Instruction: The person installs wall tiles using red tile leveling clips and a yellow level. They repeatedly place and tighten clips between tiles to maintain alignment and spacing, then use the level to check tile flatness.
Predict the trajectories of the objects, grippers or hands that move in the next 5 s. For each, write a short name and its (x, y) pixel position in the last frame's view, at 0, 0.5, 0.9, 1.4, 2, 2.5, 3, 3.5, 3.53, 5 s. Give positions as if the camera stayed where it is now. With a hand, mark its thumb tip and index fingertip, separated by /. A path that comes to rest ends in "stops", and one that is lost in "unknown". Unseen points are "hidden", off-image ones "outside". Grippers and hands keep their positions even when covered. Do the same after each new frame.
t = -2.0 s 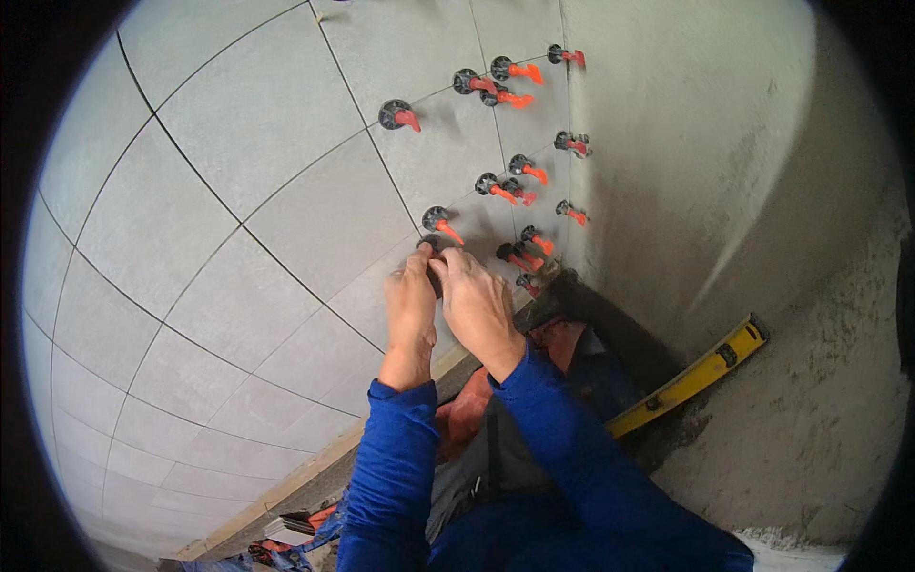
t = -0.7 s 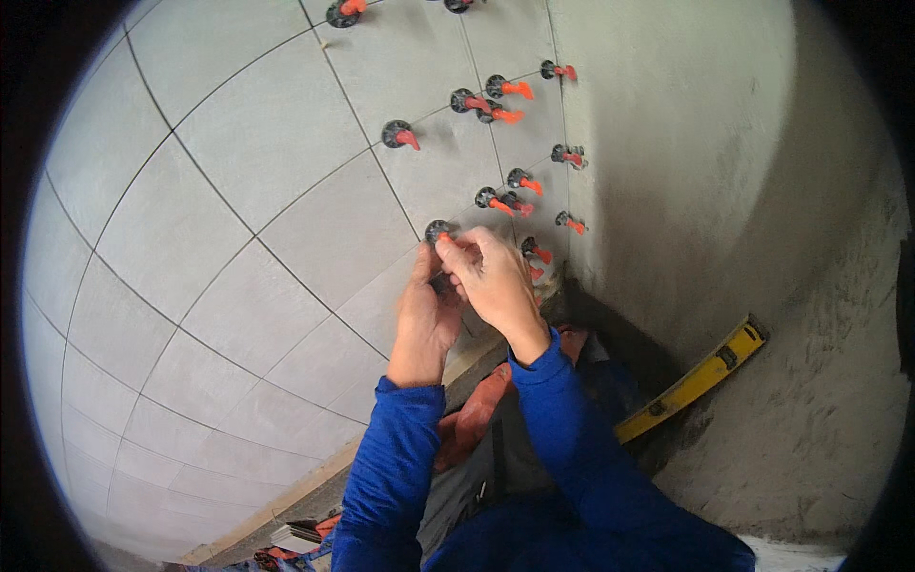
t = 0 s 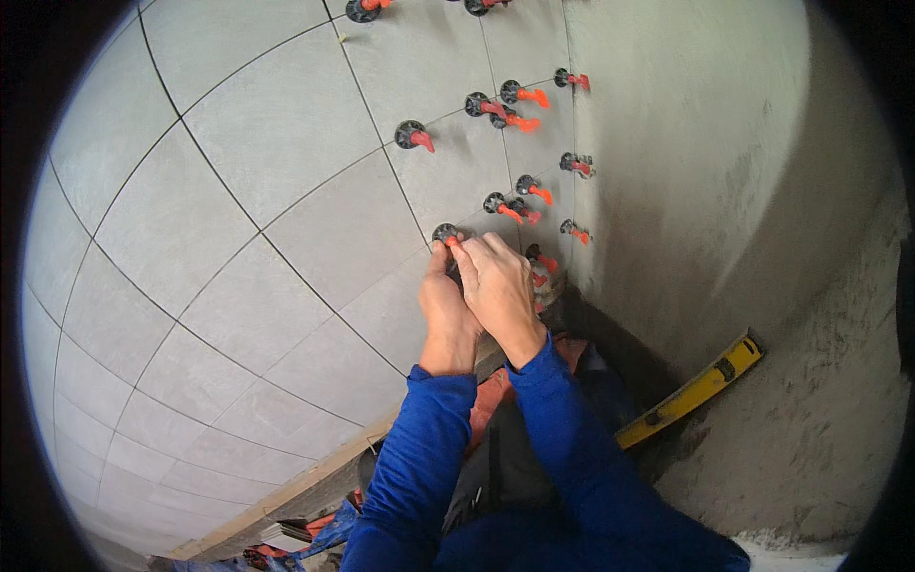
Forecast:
black and red tile leveling clip: (450, 306) (446, 332) (441, 369) hidden hidden hidden hidden hidden hidden (435, 410)
left hand: (434, 245)/(454, 239) (429, 299)/(453, 292) (427, 346)/(443, 343) (434, 252)/(457, 259) (437, 228)/(462, 230) (435, 235)/(454, 233) (444, 247)/(457, 250) (447, 251)/(447, 232) (445, 252)/(445, 235) (432, 385)/(445, 390)
right hand: (458, 246)/(468, 253) (418, 244)/(433, 198) (412, 237)/(433, 190) (468, 237)/(473, 260) (458, 249)/(475, 249) (459, 248)/(475, 255) (463, 253)/(475, 247) (469, 256)/(476, 253) (469, 256)/(476, 253) (462, 245)/(474, 270)

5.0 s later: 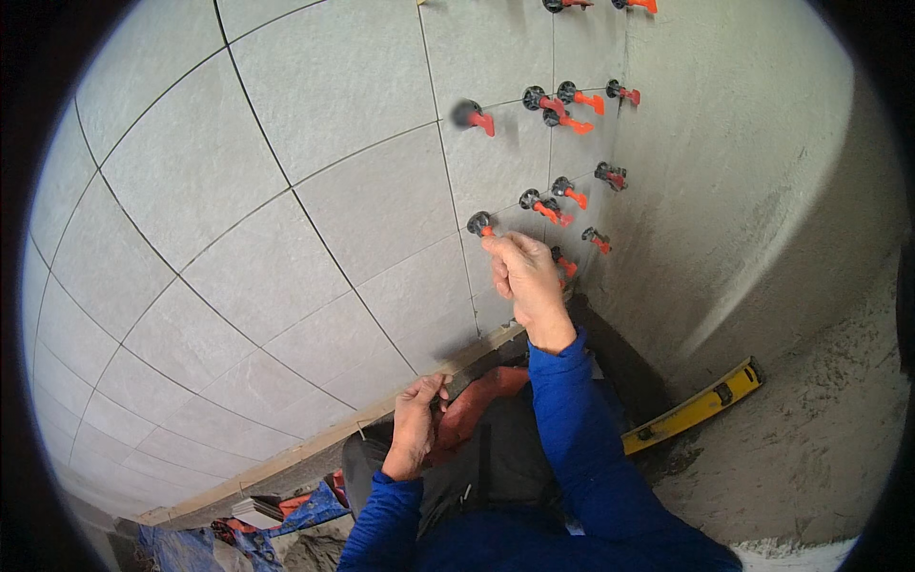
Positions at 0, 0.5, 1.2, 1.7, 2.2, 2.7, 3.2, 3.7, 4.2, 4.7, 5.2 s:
black and red tile leveling clip: (436, 402) (440, 408) (450, 417) (447, 411) (472, 349) (300, 522) hidden hidden hidden hidden hidden
black and orange tile leveling clip: (485, 227) (487, 230) (482, 228) (471, 271) (462, 378) (311, 534) hidden hidden hidden hidden hidden
left hand: (436, 376)/(448, 382) (441, 383)/(451, 387) (452, 392)/(459, 395) (436, 381)/(454, 386) (455, 317)/(476, 327) (290, 517)/(296, 508) outside (407, 453)/(409, 452) (474, 417)/(480, 419) (489, 371)/(493, 378) (524, 325)/(535, 333)
right hand: (493, 236)/(501, 263) (488, 231)/(498, 237) (496, 229)/(491, 231) (483, 282)/(482, 278) (554, 230)/(562, 229) (557, 247)/(552, 248) (547, 253)/(545, 244) (598, 274)/(595, 276) (539, 305)/(537, 312) (507, 323)/(511, 330) (543, 313)/(541, 319)

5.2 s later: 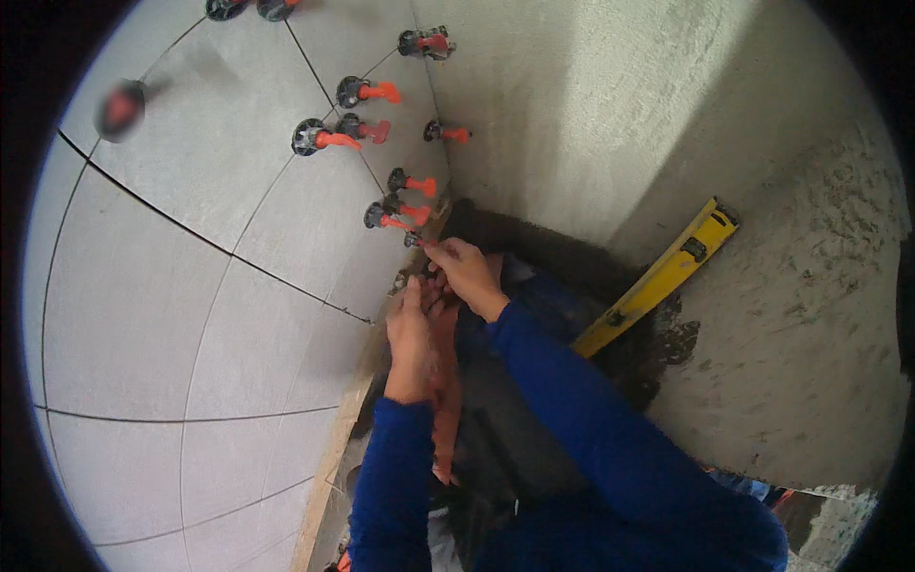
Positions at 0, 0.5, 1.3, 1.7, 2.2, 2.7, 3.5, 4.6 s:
left hand: (414, 279)/(431, 277) (411, 226)/(417, 241) (402, 229)/(413, 239) (420, 320)/(425, 314) (180, 480)/(190, 471) (212, 463)/(204, 461) (213, 452)/(203, 453) (203, 445)/(200, 452)
right hand: (428, 249)/(430, 256) (428, 241)/(431, 247) (423, 237)/(425, 250) (418, 233)/(417, 257) (418, 228)/(418, 243) (419, 230)/(420, 240) (414, 244)/(423, 246) (424, 243)/(426, 225)

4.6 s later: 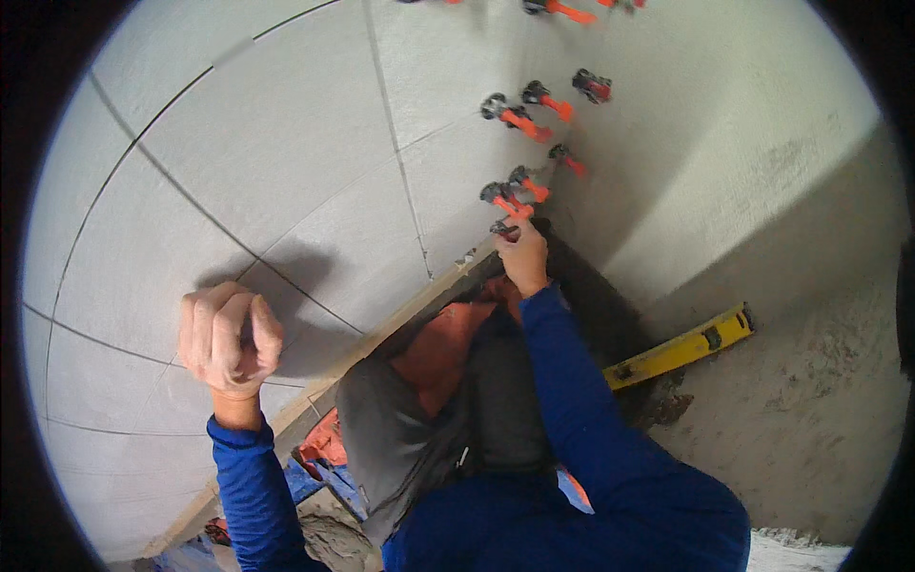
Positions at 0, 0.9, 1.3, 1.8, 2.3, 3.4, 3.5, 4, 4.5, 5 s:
black and dark red tile leveling clip: (505, 230) (496, 230) (498, 230) (507, 248) (403, 357) (398, 415) stops
left hand: (252, 293)/(247, 297) (240, 288)/(238, 296) (241, 287)/(238, 297) (251, 297)/(247, 301) (374, 331)/(397, 337) (378, 399)/(391, 403) stops
right hand: (497, 237)/(506, 224) (495, 224)/(496, 232) (503, 231)/(500, 235) (514, 244)/(511, 252) (507, 216)/(504, 229) (546, 152)/(547, 168) (546, 152)/(546, 168) (542, 152)/(544, 167) (540, 156)/(549, 159) (544, 155)/(555, 153)

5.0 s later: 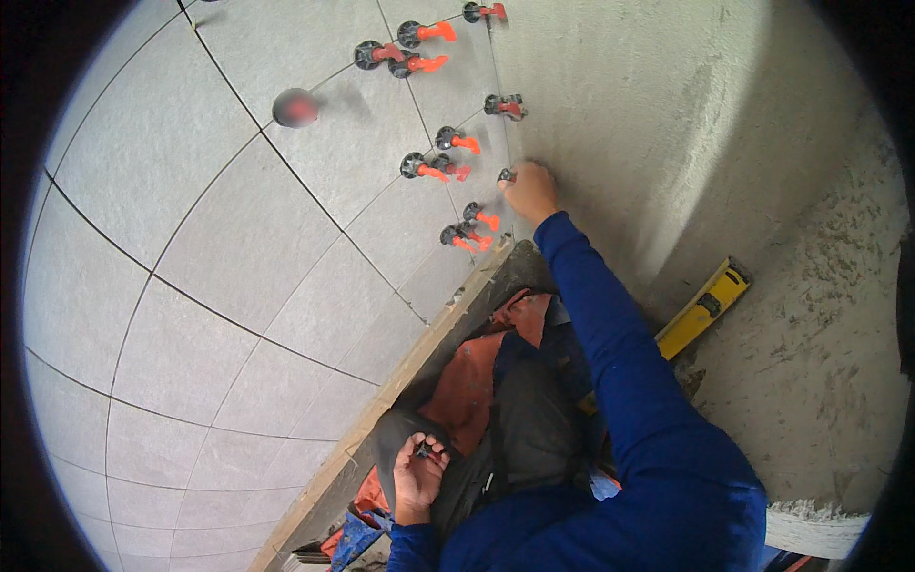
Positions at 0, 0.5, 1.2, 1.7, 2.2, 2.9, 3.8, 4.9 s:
black and dark red tile leveling clip: (426, 450) (424, 451) (453, 420) hidden hidden hidden (460, 424) (459, 424)
left hand: (409, 441)/(421, 438) (408, 442)/(420, 439) (451, 398)/(461, 405) (504, 193)/(524, 190) (497, 185)/(517, 179) (501, 179)/(519, 181) (447, 409)/(458, 409) (451, 410)/(460, 408)
right hand: (501, 183)/(513, 177) (503, 187)/(512, 177) (516, 174)/(523, 180) (522, 186)/(530, 187) (524, 186)/(530, 190) (525, 184)/(529, 190) (518, 180)/(512, 192) (525, 180)/(519, 199)

